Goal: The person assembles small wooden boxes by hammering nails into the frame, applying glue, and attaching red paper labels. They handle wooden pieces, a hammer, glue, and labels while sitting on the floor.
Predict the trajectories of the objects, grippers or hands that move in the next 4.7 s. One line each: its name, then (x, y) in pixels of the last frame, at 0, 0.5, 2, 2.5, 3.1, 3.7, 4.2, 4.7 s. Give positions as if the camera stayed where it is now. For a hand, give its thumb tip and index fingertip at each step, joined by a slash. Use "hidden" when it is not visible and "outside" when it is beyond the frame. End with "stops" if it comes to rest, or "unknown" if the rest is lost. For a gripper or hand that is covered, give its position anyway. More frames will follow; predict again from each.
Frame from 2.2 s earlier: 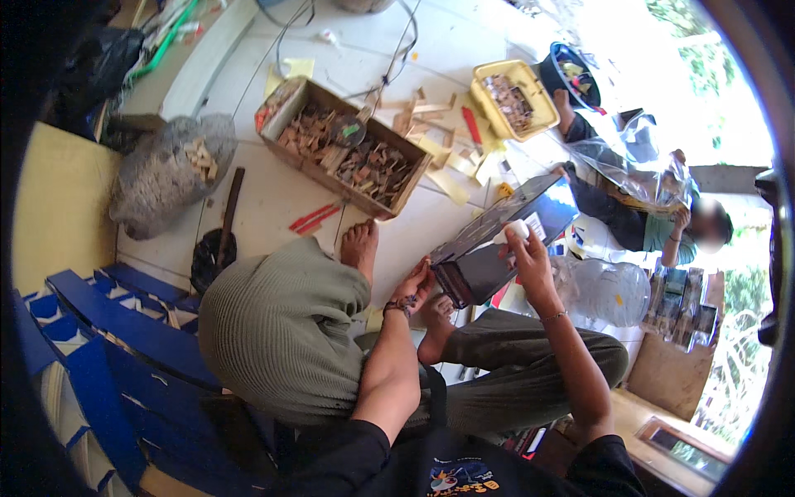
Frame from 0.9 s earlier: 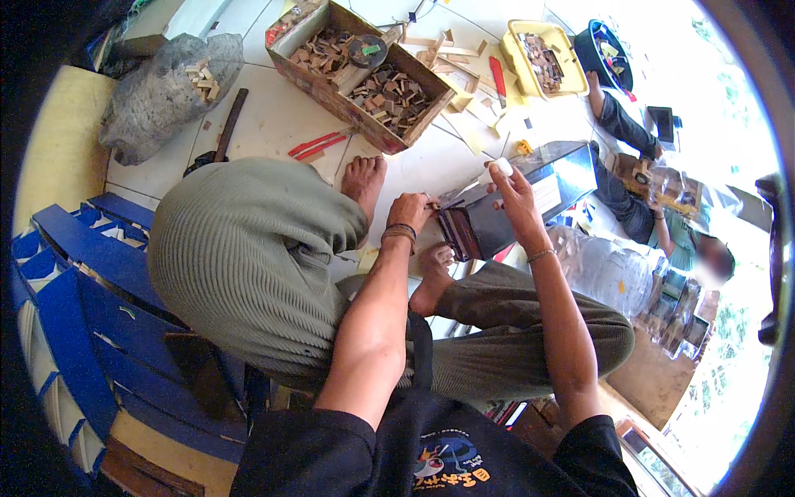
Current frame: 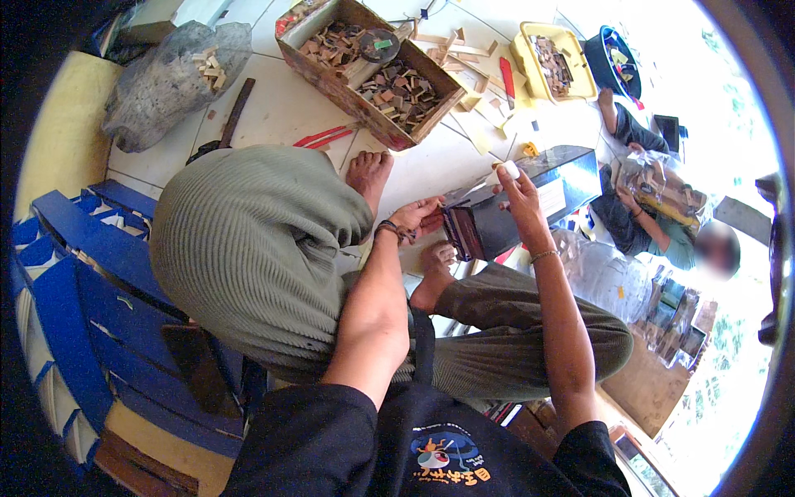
small white glue bottle: (508, 171) (509, 172) (492, 173) (489, 173) (497, 169) (475, 178) stops
left hand: (435, 199)/(442, 201) (433, 198)/(439, 203) (434, 197)/(440, 203) (432, 196)/(439, 203) (434, 192)/(439, 204) (437, 193)/(440, 202) (427, 191)/(434, 202) (421, 197)/(425, 205)
right hand: (501, 169)/(494, 171) (502, 169)/(496, 170) (484, 174)/(497, 173) (480, 175)/(496, 171) (486, 172)/(500, 171) (466, 182)/(476, 180) stops

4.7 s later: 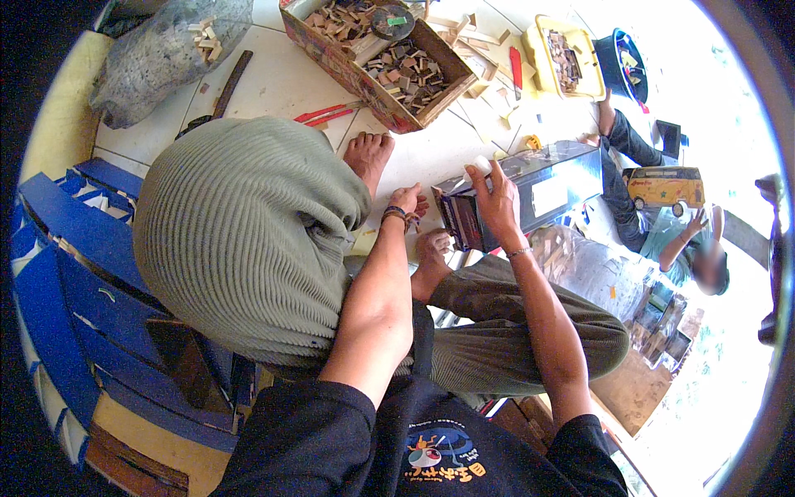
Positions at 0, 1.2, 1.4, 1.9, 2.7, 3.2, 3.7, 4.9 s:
small white glue bottle: (479, 165) (728, 244) (680, 280) (549, 266) (528, 261) (524, 260) (520, 260) (517, 245)
left hand: (419, 181)/(421, 190) (449, 190)/(448, 180) (457, 202)/(453, 180) (450, 198)/(449, 188) (438, 183)/(445, 185) (445, 186)/(447, 187) stops
right hand: (470, 169)/(482, 167) (729, 259)/(720, 229) (684, 290)/(676, 268) (557, 271)/(546, 259) (537, 265)/(524, 255) (533, 265)/(520, 254) (530, 263)/(516, 252) (516, 241)/(513, 243)

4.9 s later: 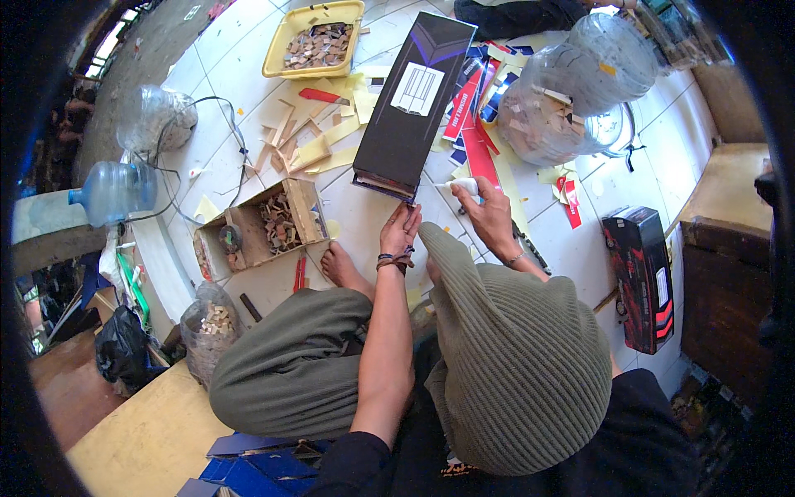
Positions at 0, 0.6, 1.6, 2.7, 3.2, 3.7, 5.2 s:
small white glue bottle: (466, 186) (453, 186) (454, 181) (456, 191) (449, 189) (453, 193) (519, 248)
left hand: (405, 208)/(408, 203) (392, 217)/(393, 216) (380, 255)/(380, 253) (353, 256)/(356, 252) (346, 253)/(348, 250) (344, 252)/(345, 249) (373, 200)/(346, 186)
right hand: (457, 189)/(465, 187) (447, 189)/(457, 189) (447, 183)/(457, 187) (450, 193)/(459, 196) (444, 192)/(453, 194) (447, 196)/(455, 199) (517, 248)/(523, 249)

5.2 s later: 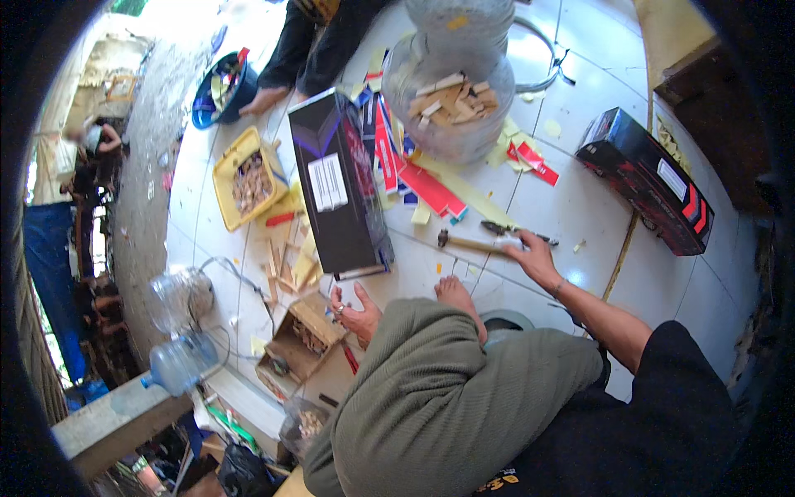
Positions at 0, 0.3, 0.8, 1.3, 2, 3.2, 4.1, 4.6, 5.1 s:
black toy truck with purple chevron: (339, 184) (335, 171) (334, 130) stops
small white glue bottle: (509, 244) (540, 266) (574, 251) (583, 245) (583, 242) hidden hidden hidden hidden
red BISMILLAH sticker label: (535, 164) (535, 164) (535, 164) (535, 164) (535, 164) (544, 172) (386, 161) (264, 342) (243, 402)
left hand: (360, 285)/(335, 285) (368, 240)/(328, 234) (332, 252)/(310, 240) (427, 281)/(424, 278) (317, 375)/(304, 348) (345, 315)/(308, 285) (384, 323)/(348, 296) (248, 370)/(233, 357) (243, 376)/(226, 363)
right hand: (504, 248)/(515, 241) (534, 269)/(542, 263) (572, 253)/(581, 250) (580, 247)/(589, 244) (554, 279)/(556, 277) (548, 186)/(562, 185) (489, 155)/(483, 143) (360, 253)/(349, 208) (360, 265)/(345, 246)

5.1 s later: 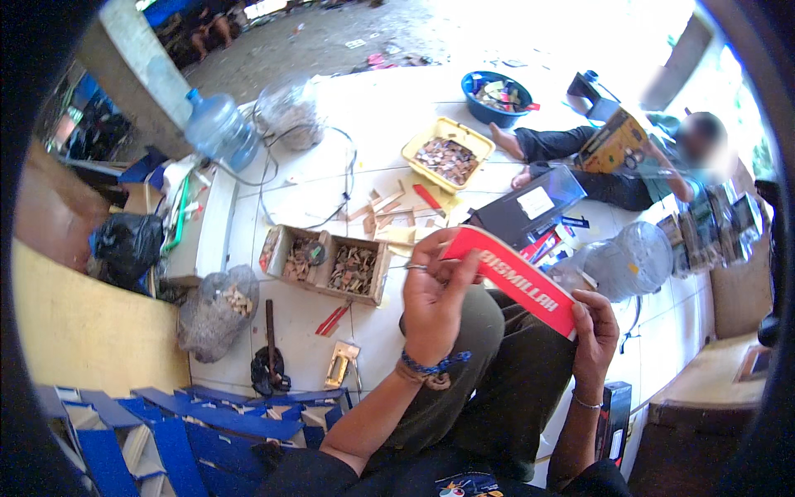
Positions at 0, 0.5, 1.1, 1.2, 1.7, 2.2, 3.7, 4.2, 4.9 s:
red BISMILLAH sticker label: (515, 281) (511, 293) (500, 321) (495, 330) (494, 337) (482, 322) (492, 306) (497, 305) (513, 290)
left hand: (469, 258)/(449, 231) (439, 255)/(429, 242) (377, 294)/(388, 315) (367, 307)/(379, 321) (434, 300)/(434, 294) (472, 309)/(489, 295) (470, 296)/(467, 265) (471, 298)/(471, 266) (485, 302)/(483, 284)
right hand: (579, 307)/(578, 294) (581, 332)/(570, 305) (535, 331)/(540, 313) (532, 336)/(538, 318) (522, 328)/(522, 313) (498, 318)/(501, 304) (503, 317)/(506, 302) (501, 318)/(506, 300) (510, 305)/(511, 290)

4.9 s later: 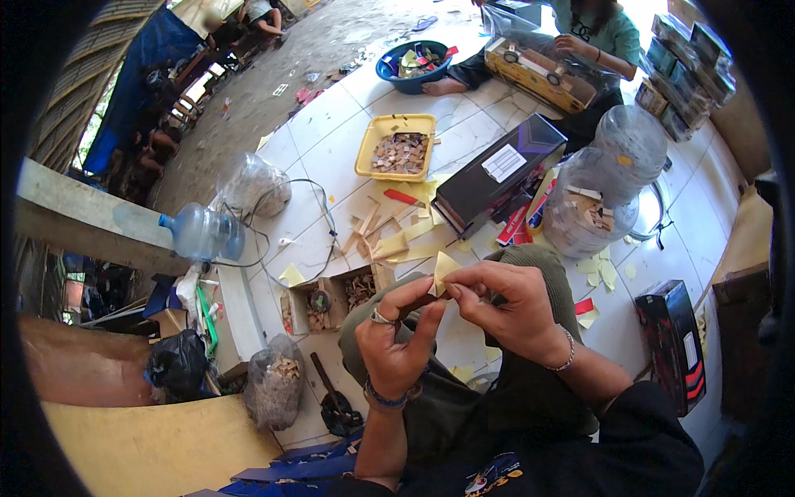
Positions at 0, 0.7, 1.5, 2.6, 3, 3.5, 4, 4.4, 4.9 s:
red BISMILLAH sticker label: (434, 291) (373, 242) (556, 206) (537, 178) (522, 153) (523, 138) (521, 151) (557, 157) (562, 185)
yellow sticker backing strip: (443, 270) (553, 265) hidden hidden hidden hidden hidden hidden hidden
small U-shaped wooden frame: hidden hidden hidden (410, 205) (445, 204) (433, 210) (436, 218) (393, 202) (373, 221)
left hand: (434, 302)/(425, 286) (325, 277)/(329, 270) (361, 166)/(366, 168) (402, 183)/(406, 177) (379, 166)/(414, 159) (363, 179)/(395, 158) (431, 204)/(430, 190) (386, 198)/(390, 192) (375, 228)/(372, 230)
right hand: (457, 296)/(452, 280) (580, 251)/(585, 250) (583, 210)/(589, 189) (566, 193)/(563, 181) (525, 228)/(540, 171) (512, 238)/(533, 172) (517, 231)/(534, 178) (565, 208)/(574, 170) (572, 211)/(586, 194)

